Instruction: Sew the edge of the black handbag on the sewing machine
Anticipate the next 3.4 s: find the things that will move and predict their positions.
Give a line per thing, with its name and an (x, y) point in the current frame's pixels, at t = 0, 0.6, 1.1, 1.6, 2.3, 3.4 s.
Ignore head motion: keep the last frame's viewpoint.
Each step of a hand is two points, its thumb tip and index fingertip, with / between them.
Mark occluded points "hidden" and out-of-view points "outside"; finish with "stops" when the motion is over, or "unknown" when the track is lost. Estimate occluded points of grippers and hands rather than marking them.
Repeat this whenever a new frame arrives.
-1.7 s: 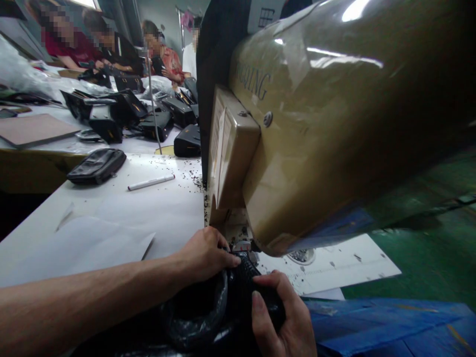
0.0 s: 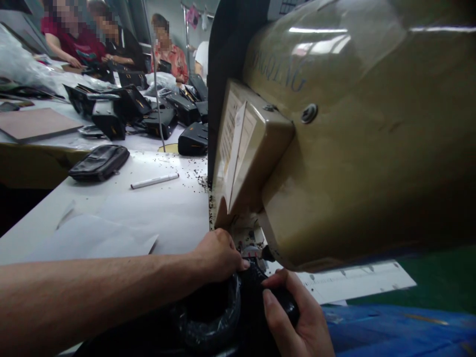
black handbag with plastic-wrapped handles: (222, 321) (222, 318) (220, 323) (220, 322) outside hidden
left hand: (247, 267)/(240, 264) (240, 266)/(234, 267) (241, 265)/(236, 267) (242, 265)/(236, 268) (256, 296)/(248, 305) unknown
right hand: (268, 287)/(265, 293) (267, 286)/(265, 291) (269, 285)/(268, 291) (267, 286)/(276, 294) outside unknown

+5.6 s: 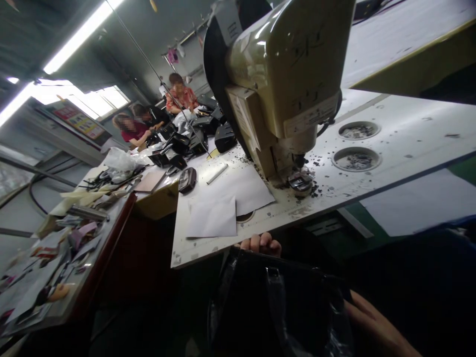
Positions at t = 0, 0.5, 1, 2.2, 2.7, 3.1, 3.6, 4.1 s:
black handbag with plastic-wrapped handles: (279, 312) (306, 304) (301, 295) (295, 306) (298, 306) (299, 307) (304, 310) (311, 313)
left hand: (234, 239)/(254, 253) (235, 251)/(259, 245) (264, 274)/(263, 266) (260, 278)/(258, 266) (260, 274)/(256, 263) (258, 273)/(254, 263) (264, 274)/(264, 269) (268, 277)/(267, 270)
right hand: (334, 289)/(315, 283) (352, 276)/(338, 271) (353, 283)/(339, 268) (346, 311)/(334, 268) (348, 296)/(333, 269) (349, 292)/(335, 270) (354, 278)/(341, 267) (355, 277)/(342, 273)

